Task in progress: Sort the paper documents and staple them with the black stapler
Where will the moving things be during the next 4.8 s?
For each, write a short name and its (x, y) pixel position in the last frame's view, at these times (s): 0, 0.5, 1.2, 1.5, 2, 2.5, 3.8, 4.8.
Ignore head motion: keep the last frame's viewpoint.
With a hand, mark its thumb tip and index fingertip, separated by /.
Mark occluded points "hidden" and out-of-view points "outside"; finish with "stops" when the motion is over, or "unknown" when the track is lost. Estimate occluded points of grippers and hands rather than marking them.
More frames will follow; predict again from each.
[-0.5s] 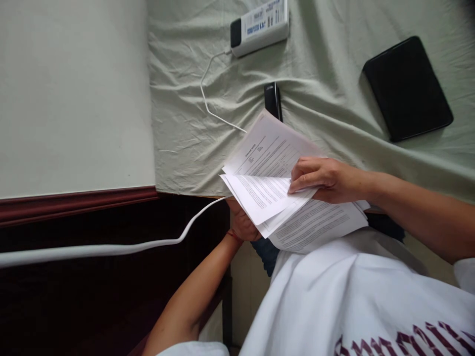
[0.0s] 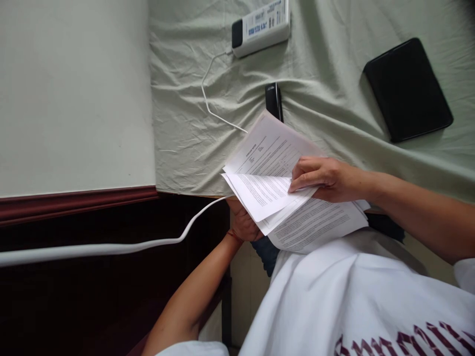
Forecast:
stack of printed paper documents: (292, 183) (293, 183) (294, 182) (293, 181) (290, 187) (285, 178) (404, 156) hidden
right hand: (302, 191)/(289, 194) (300, 191)/(288, 190) (306, 152)/(303, 123) (301, 164)/(296, 134) (299, 180)/(296, 174) (297, 170)/(288, 164) (350, 164)/(360, 151) unknown

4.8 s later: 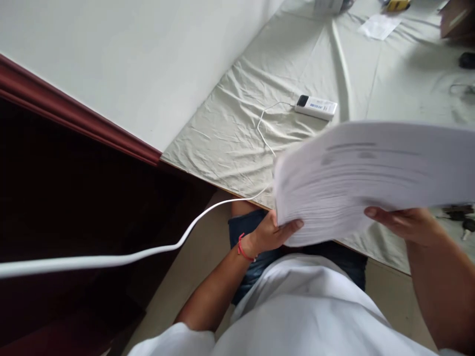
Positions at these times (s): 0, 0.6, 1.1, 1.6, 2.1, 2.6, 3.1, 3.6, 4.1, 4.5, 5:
stack of printed paper documents: hidden (319, 210) (317, 216) (320, 219) (322, 222) (321, 223) (323, 225) (328, 231) (332, 234) (330, 222) (333, 223)

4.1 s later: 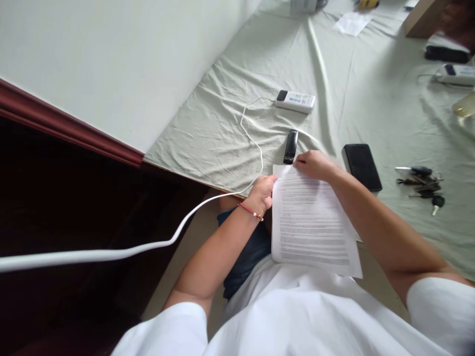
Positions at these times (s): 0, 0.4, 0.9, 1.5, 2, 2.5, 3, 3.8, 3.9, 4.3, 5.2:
stack of printed paper documents: (313, 219) (312, 208) (313, 208) (315, 206) (316, 205) (313, 208) (307, 209) (304, 208) (298, 204) (296, 203) (281, 202)
left hand: (286, 177)/(284, 177) (284, 180)/(283, 185) (283, 181)/(281, 188) (283, 182)/(282, 189) (298, 184)/(290, 195) (287, 189)/(281, 200) (280, 191)/(275, 201) (277, 192)/(272, 205) (274, 191)/(270, 200) (273, 189)/(270, 195) (264, 208)/(261, 203)
right hand: (296, 163)/(297, 171) (302, 156)/(302, 162) (279, 131)/(284, 128) (281, 142)/(275, 133) (283, 142)/(276, 137) (276, 128)/(276, 130) (308, 108)/(295, 115) (300, 115)/(297, 121) (297, 117)/(298, 122) (297, 122)/(297, 126) (298, 121)/(298, 126)

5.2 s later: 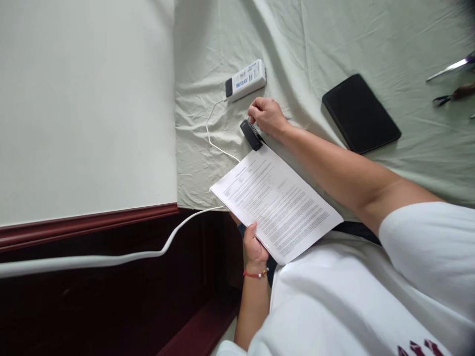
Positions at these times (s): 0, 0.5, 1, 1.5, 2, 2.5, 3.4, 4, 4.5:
left hand: (254, 220)/(258, 210) (256, 218)/(258, 211) (247, 219)/(253, 209) (247, 224)/(253, 216) (253, 222)/(255, 219) (246, 223)/(244, 225) (253, 220)/(251, 222) (241, 224)/(234, 226) (245, 223)/(242, 222)
right hand: (249, 110)/(251, 117) (242, 107)/(250, 119) (242, 110)/(250, 121) (244, 112)/(251, 122) (241, 113)/(252, 122) (241, 115)/(251, 122) (250, 118)/(249, 124) stops

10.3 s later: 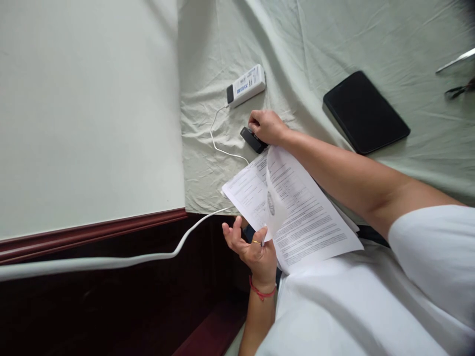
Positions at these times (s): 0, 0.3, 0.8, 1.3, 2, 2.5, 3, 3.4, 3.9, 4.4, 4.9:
left hand: (267, 228)/(268, 233) (274, 235)/(283, 232) (277, 236)/(286, 226) (275, 235)/(284, 228) (257, 232)/(257, 227) (267, 219)/(258, 215) (283, 222)/(268, 212) (274, 235)/(282, 226) (282, 250)/(294, 240) (279, 251)/(291, 243) (281, 252)/(291, 245)
right hand: (253, 124)/(251, 129) (252, 124)/(251, 129) (252, 124)/(250, 129) (251, 123)/(249, 127) (252, 121)/(250, 124) (251, 121)/(250, 125) (250, 122)/(250, 125) (250, 122)/(249, 125) (252, 107)/(252, 107) (255, 102)/(255, 102) (249, 104)/(252, 105)

